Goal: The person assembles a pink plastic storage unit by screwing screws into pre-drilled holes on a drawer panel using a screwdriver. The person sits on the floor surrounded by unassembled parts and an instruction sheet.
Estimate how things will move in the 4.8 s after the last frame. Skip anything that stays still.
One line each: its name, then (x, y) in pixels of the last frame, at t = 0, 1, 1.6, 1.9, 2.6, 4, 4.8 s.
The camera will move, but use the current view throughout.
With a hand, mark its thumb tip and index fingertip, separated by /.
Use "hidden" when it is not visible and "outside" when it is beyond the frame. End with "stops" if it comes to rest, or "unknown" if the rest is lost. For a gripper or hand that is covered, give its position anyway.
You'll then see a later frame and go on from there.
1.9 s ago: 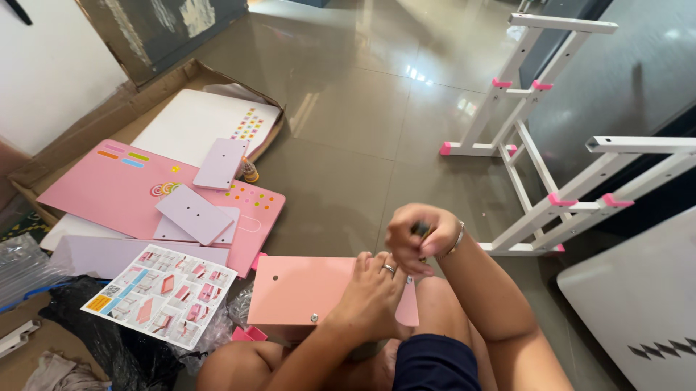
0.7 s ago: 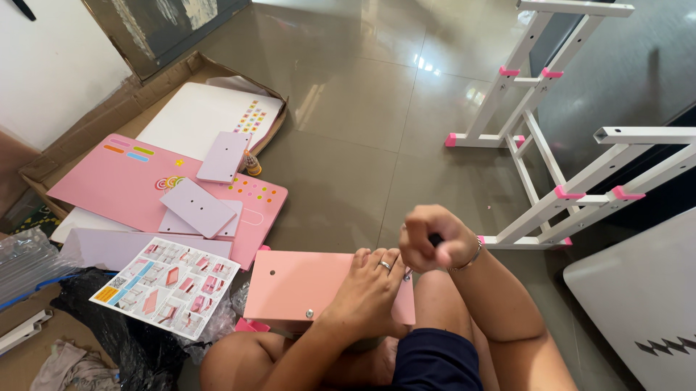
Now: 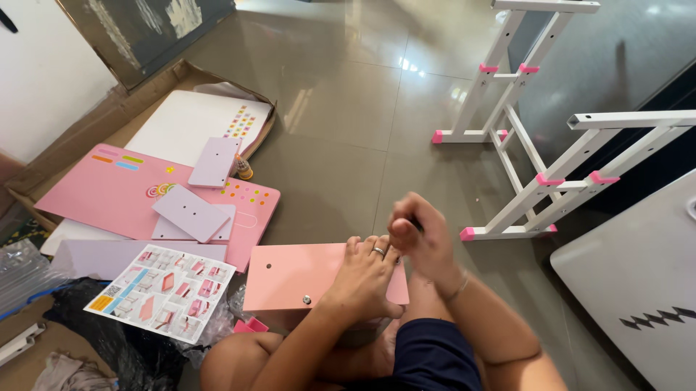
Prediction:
pink drawer box: (325, 279) (324, 281) (326, 279) (324, 277) (326, 280) (327, 282) (348, 281)
yellow and black screwdriver: (413, 227) (415, 242) (401, 228) (423, 219) (410, 233) (443, 238) (421, 263)
left hand: (397, 310)/(393, 250) (404, 321)/(397, 264) (400, 317)/(395, 256) (401, 317)/(395, 247) (401, 318)/(396, 254) (398, 313)/(392, 235) (306, 319)/(304, 243)
right hand: (399, 223)/(400, 226) (433, 230)/(412, 252) (416, 227)/(388, 225) (439, 217)/(416, 232) (433, 220)/(401, 228) (423, 257)/(425, 218) (402, 296)/(394, 228)

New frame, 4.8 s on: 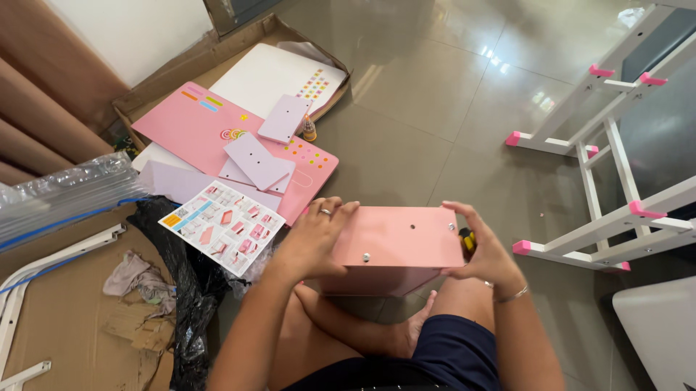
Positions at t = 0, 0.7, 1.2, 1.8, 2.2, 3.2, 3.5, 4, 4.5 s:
pink drawer box: (389, 245) (411, 227) (412, 232) (414, 232) (413, 234) (412, 234) (415, 232) (411, 232) (414, 226)
yellow and black screwdriver: (468, 243) (511, 195) (439, 207) (442, 212) (448, 207) (435, 231) (427, 210) (434, 225) (447, 211)
left hand: (343, 271)/(354, 201) (373, 260)/(378, 191) (383, 264)/(384, 195) (384, 264)/(384, 195) (385, 265)/(385, 196) (389, 275)/(385, 202) (390, 272)/(389, 198) (388, 267)/(387, 196) (392, 266)/(389, 194)
right hand: (441, 271)/(446, 204) (511, 196)/(490, 185) (463, 187)/(440, 217) (462, 198)/(444, 225) (463, 198)/(450, 224) (452, 234)/(429, 248) (438, 217)/(416, 215) (457, 218)/(431, 221) (431, 205)/(441, 199)

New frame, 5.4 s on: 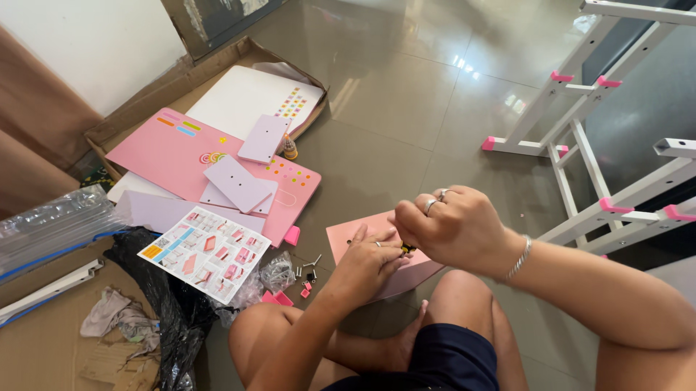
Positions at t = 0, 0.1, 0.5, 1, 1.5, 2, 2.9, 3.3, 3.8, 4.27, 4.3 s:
yellow and black screwdriver: (407, 247) (407, 244) (408, 240) (409, 235) (411, 229) (414, 225) (409, 244) (420, 240) (428, 230) (425, 253) (422, 251)
left hand: (403, 261)/(406, 258) (403, 260)/(406, 255) (400, 263)/(407, 256) (400, 259)/(409, 255) (401, 259)/(401, 256) (415, 271)/(400, 234) (380, 286)/(377, 217) stops
right hand: (395, 221)/(421, 223) (398, 223)/(420, 220) (403, 242)/(406, 232) (411, 247)/(412, 237) (408, 242)/(409, 227) (410, 235)/(399, 223) (396, 209)/(418, 215) (417, 262)/(421, 261) (424, 230)/(414, 236) (445, 243)/(427, 267) (442, 243)/(423, 266)

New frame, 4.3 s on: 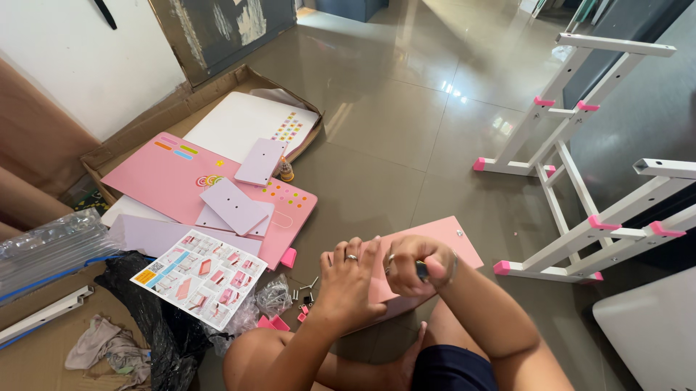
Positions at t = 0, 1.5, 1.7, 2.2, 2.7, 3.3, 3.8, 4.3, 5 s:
yellow and black screwdriver: (421, 270) (414, 279) (430, 263) (415, 246) (416, 243) (417, 252) (412, 242) (404, 247) (417, 253)
right hand: (440, 262)/(422, 286) (424, 301)/(410, 289) (415, 275)/(411, 260) (434, 240)/(411, 258) (441, 238)/(404, 242) (424, 260)/(405, 245) (391, 245)/(397, 247) (422, 243)/(400, 254) (437, 243)/(406, 253)

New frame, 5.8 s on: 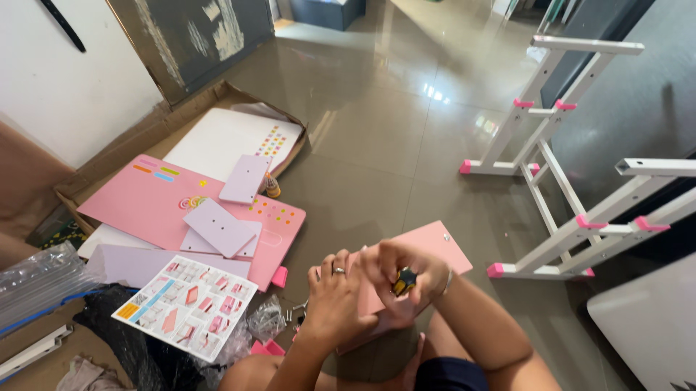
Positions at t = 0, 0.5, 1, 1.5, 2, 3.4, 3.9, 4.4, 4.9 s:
pink drawer box: (391, 280) (391, 272) (389, 278) (388, 275) (385, 284) (392, 286) (395, 295) (396, 295) (392, 287)
yellow and black screwdriver: (403, 282) (405, 266) (394, 265) (394, 259) (394, 292) hidden (403, 285) (392, 264) (387, 264)
left hand: (373, 319)/(357, 251) (376, 322)/(362, 249) (373, 322)/(360, 250) (369, 321)/(355, 252) (372, 325)/(352, 254) (374, 326)/(361, 252) (378, 326)/(366, 253) (396, 304)/(375, 264) (393, 302)/(386, 277)
right hand: (414, 293)/(393, 275) (389, 276)/(386, 263) (406, 274)/(391, 279) (398, 276)/(384, 253) (415, 282)/(408, 277) (413, 297)/(411, 289) (402, 291)/(401, 272) (378, 273)/(376, 267) (382, 247)/(386, 274)

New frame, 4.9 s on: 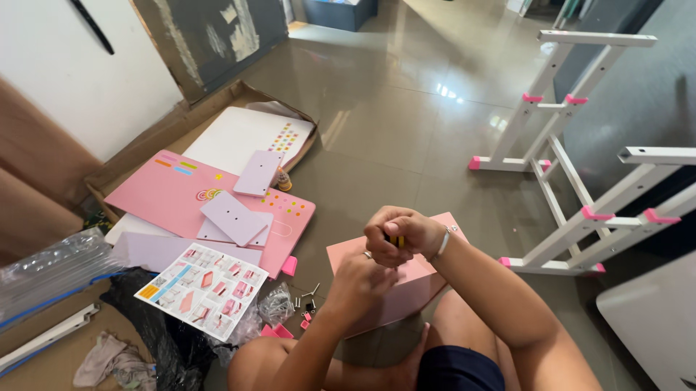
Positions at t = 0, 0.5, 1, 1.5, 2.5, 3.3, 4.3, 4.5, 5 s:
yellow and black screwdriver: (395, 239) (400, 263) (402, 244) (413, 234) (398, 241) (400, 253) (414, 231) (424, 243) (398, 254)
left hand: (401, 281)/(394, 258) (380, 299)/(360, 232) (385, 293)/(333, 217) (384, 290)/(335, 214) (385, 298)/(339, 221) (383, 301)/(342, 222) (383, 300)/(344, 223) (383, 297)/(340, 222) (385, 302)/(344, 226)
right hand: (390, 222)/(394, 249) (400, 218)/(407, 242) (420, 231)/(407, 254) (421, 235)/(398, 233) (413, 237)/(393, 230) (419, 238)/(398, 261) (402, 240)/(411, 239) (401, 235)/(408, 240) (403, 274)/(398, 269)

